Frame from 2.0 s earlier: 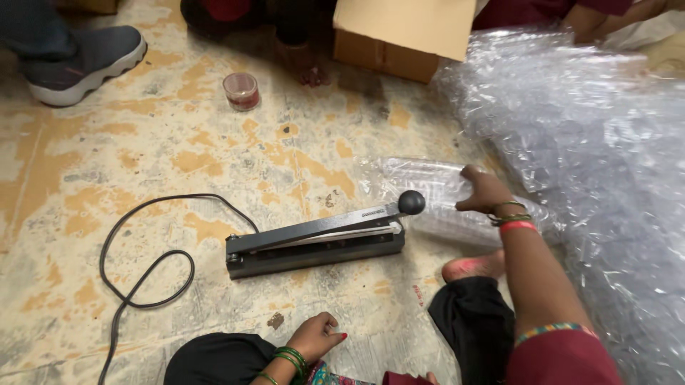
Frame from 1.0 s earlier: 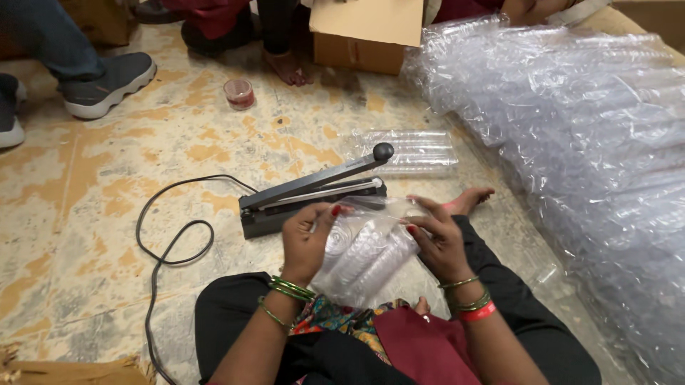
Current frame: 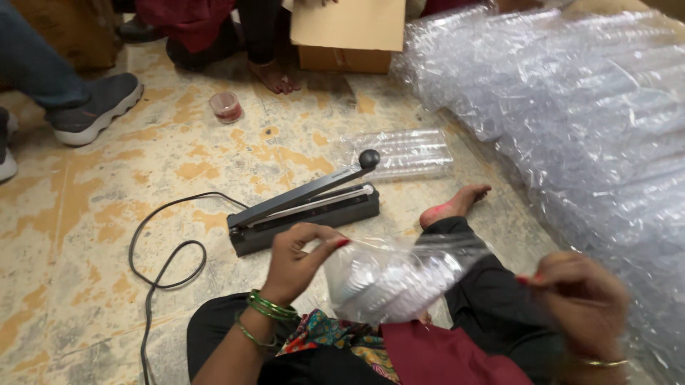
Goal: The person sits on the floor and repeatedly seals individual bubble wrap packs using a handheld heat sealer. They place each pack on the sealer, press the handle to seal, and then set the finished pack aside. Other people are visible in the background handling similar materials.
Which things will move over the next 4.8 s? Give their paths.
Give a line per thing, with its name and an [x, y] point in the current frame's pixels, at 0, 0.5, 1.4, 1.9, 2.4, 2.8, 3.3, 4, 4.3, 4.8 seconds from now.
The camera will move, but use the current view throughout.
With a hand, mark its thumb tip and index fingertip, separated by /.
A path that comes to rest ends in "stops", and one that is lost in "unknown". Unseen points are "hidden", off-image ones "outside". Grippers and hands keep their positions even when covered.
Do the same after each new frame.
clear plastic pack: [391, 278] [364, 255] [353, 266] [358, 263] [360, 264] [358, 271] [351, 271] [344, 258] [345, 260] [366, 260]
left hand: [341, 243]/[340, 239] [335, 202]/[335, 199] [300, 183]/[289, 185] [301, 187]/[291, 190] [301, 195]/[293, 196] [295, 204]/[289, 206] [290, 203]/[283, 206] [301, 209]/[284, 197] [333, 287]/[305, 272] [362, 280]/[345, 266]
right hand: [522, 284]/[541, 276] [381, 304]/[379, 272] [381, 286]/[372, 273] [387, 283]/[380, 273] [371, 148]/[378, 154] [378, 174]/[383, 182] [372, 170]/[382, 180] [369, 159]/[380, 170] [374, 146]/[387, 147] [409, 303]/[402, 271]

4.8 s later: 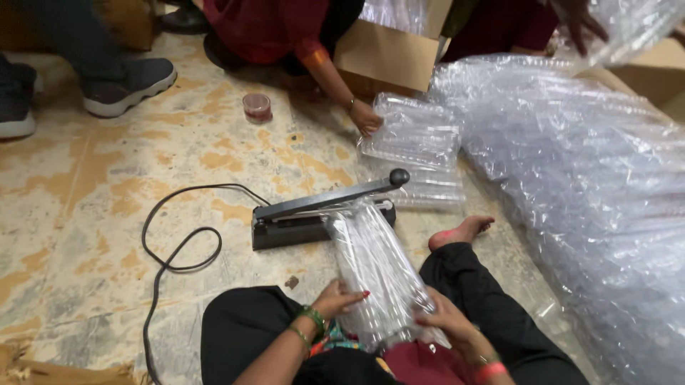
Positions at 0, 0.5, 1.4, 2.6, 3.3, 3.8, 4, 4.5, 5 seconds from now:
clear plastic pack: [378, 273] [310, 119] [254, 166] [254, 166] [254, 166] [254, 166] [254, 166] [254, 166] hidden
clear plastic pack: [412, 130] [412, 130] [412, 130] [486, 164] [388, 283] [389, 282] [396, 284] [426, 285] [403, 278]
left hand: [370, 292]/[349, 278] [364, 259]/[362, 255] [372, 311]/[364, 303] [370, 293]/[355, 272] [358, 290]/[357, 283] [348, 267]/[357, 254] [346, 259]/[345, 241] [369, 255]/[355, 225] [365, 220]/[367, 221]
right hand: [415, 320]/[408, 289] [379, 163]/[370, 143] [424, 140]/[430, 131] [529, 145]/[535, 137] [422, 259]/[423, 245] [425, 264]/[425, 254] [454, 263]/[463, 256] [483, 269]/[491, 262] [395, 320]/[406, 275]

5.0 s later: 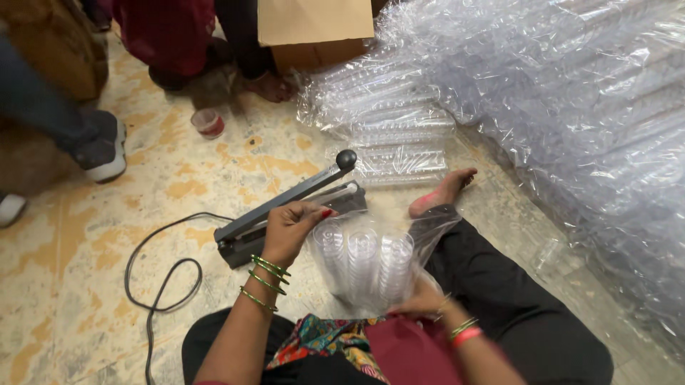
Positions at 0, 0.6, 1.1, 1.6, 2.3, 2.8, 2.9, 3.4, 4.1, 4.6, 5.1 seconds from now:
black heat sealer: [289, 209] [289, 209] [289, 209] [289, 209] [302, 223] [297, 222] [296, 222] [295, 219] [281, 219] stops
clear plastic pack: [369, 262] [396, 229] [337, 261] [339, 262] [344, 266] [337, 266] [336, 265] [334, 262] [338, 258] [302, 194] [207, 143]
left hand: [321, 211]/[326, 210] [368, 143]/[362, 147] [278, 200]/[273, 203] [283, 196]/[280, 200] [292, 211]/[288, 218] [285, 211]/[282, 220] [284, 210]/[281, 219] [269, 190]/[261, 194] [338, 264]/[316, 255] [290, 242]/[300, 240] [304, 239]/[313, 245]
right hand: [387, 301]/[389, 252] [418, 277]/[405, 266] [374, 296]/[364, 283] [387, 211]/[391, 205] [361, 166]/[369, 176] [356, 166]/[367, 177] [356, 165]/[367, 177] [354, 160]/[366, 172] [369, 272]/[369, 266] [378, 218]/[371, 187] [259, 155]/[256, 122]

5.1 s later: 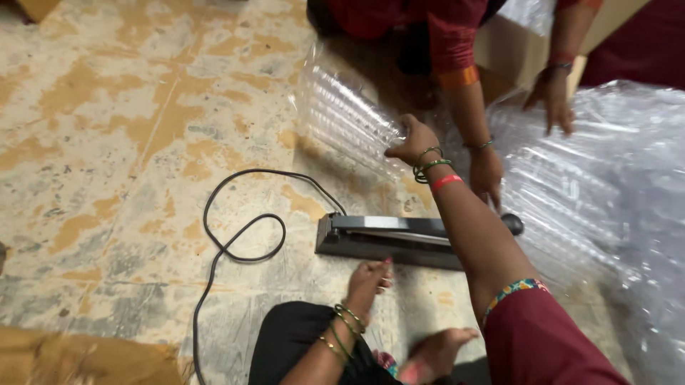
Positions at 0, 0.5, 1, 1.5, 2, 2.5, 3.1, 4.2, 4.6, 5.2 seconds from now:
clear plastic pack: [353, 118] [357, 139] [357, 139] hidden hidden hidden hidden hidden hidden hidden
clear plastic pack: hidden hidden [543, 195] [650, 256] [501, 370] [458, 346] [432, 301] [456, 348] [454, 344] [448, 338]
left hand: [387, 263]/[387, 270] [380, 286]/[380, 292] [368, 272]/[364, 280] [434, 276]/[426, 257] [632, 306]/[581, 254] [448, 287]/[429, 262] [393, 261]/[412, 240] [449, 317]/[465, 287] [458, 337]/[453, 319] [404, 289]/[393, 276]
right hand: [388, 155]/[402, 122] [494, 160]/[494, 134] [504, 205]/[494, 191] outside outside [572, 301]/[587, 296] [495, 309]/[486, 253] [503, 330]/[527, 328] [515, 346]/[516, 324] [554, 322]/[565, 317]

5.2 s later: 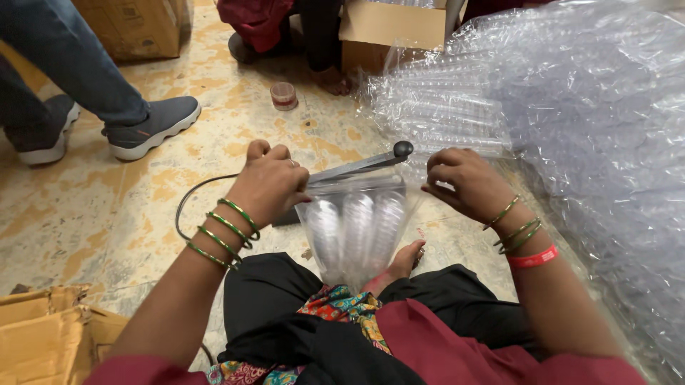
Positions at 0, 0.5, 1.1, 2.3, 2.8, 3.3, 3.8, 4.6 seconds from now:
black heat sealer: [337, 184] [337, 184] [337, 184] [337, 184] [337, 184] [337, 184] [337, 184] [339, 198]
clear plastic pack: [356, 230] [354, 234] [365, 236] [439, 238] [389, 252] [360, 246] [370, 248] [369, 244]
left hand: [308, 202]/[296, 194] [313, 218]/[299, 184] [327, 225]/[314, 208] [426, 149]/[416, 149] [359, 172]/[349, 175] [321, 170]/[315, 171] [328, 167]/[324, 169] [259, 203]/[270, 220]
right hand: [424, 191]/[433, 186] [427, 201]/[434, 196] [444, 206]/[447, 201] [465, 277]/[450, 267] [424, 273]/[407, 263] [439, 247]/[384, 252] [397, 256]/[390, 257] [432, 190]/[405, 200]

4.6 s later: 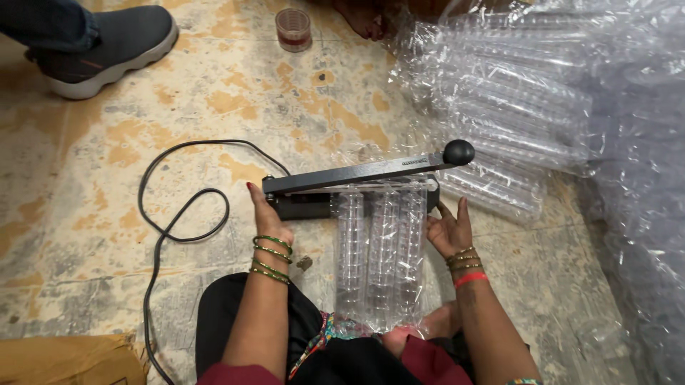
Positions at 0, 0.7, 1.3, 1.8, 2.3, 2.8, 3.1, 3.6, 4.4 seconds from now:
black heat sealer: [351, 191] [346, 177] [346, 177] [346, 177] [348, 180] [347, 186] [344, 187] [343, 186] [349, 182]
clear plastic pack: [380, 255] [380, 255] [371, 246] [372, 246] [370, 248] [370, 254] [368, 251] stops
left hand: [249, 182]/[262, 196] [259, 158]/[238, 176] [331, 150]/[321, 153] [332, 143]/[327, 147] [327, 149]/[321, 154] [323, 155]/[318, 161] [322, 156]/[317, 162] [317, 148]/[311, 157] [317, 151]/[312, 159]
right hand: [467, 194]/[428, 194] [450, 181]/[423, 179] [390, 254]/[397, 226] [415, 235]/[411, 221] [428, 124]/[430, 125] [433, 141]/[432, 149] [431, 140]/[434, 150] [430, 138]/[434, 148] [432, 132]/[440, 141]

